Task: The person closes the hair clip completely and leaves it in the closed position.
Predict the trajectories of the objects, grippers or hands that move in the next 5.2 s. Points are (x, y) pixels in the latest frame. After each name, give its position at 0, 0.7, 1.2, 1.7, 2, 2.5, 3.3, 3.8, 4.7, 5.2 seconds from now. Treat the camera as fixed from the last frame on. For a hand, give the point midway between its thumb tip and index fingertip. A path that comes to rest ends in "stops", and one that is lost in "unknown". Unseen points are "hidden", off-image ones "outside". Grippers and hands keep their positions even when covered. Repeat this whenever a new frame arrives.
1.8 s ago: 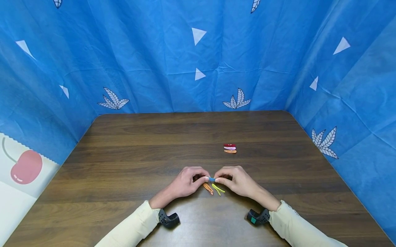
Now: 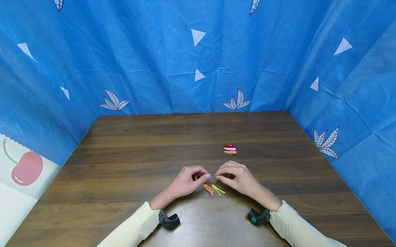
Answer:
blue hair clip: (213, 177) (212, 175) (212, 176) (211, 176) (212, 176) (212, 176) (212, 175) (215, 171) (225, 159) (229, 156)
right hand: (216, 179) (214, 179) (215, 179) (215, 180) (215, 179) (215, 179) (215, 179) (219, 173) (229, 162) (233, 157)

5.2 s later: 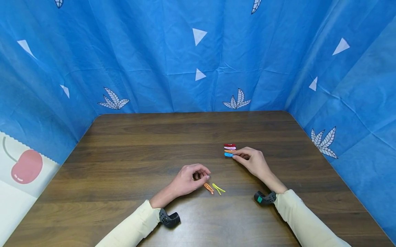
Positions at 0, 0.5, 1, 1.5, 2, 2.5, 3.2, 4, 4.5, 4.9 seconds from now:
right hand: (234, 157) (234, 156) (234, 156) (234, 155) (234, 155) (235, 155) (234, 156) (230, 160) (226, 165) (223, 170)

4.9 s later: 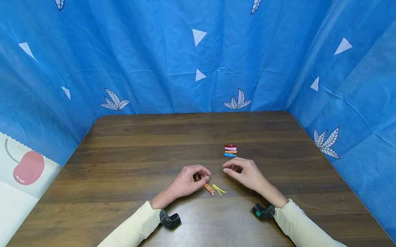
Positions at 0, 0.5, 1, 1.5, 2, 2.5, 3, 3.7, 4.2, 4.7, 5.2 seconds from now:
yellow hair clip: (218, 189) (218, 189) (218, 189) (218, 189) (218, 188) (217, 186) (215, 180) stops
right hand: (224, 171) (219, 179) (216, 185) (214, 189) (215, 189) (216, 186) stops

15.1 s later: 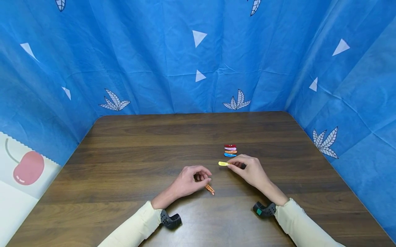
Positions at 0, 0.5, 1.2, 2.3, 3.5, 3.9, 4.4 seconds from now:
yellow hair clip: (224, 164) (228, 160) stops
right hand: (228, 167) (232, 162) (234, 160) (236, 160) (233, 160) (228, 166) (221, 179)

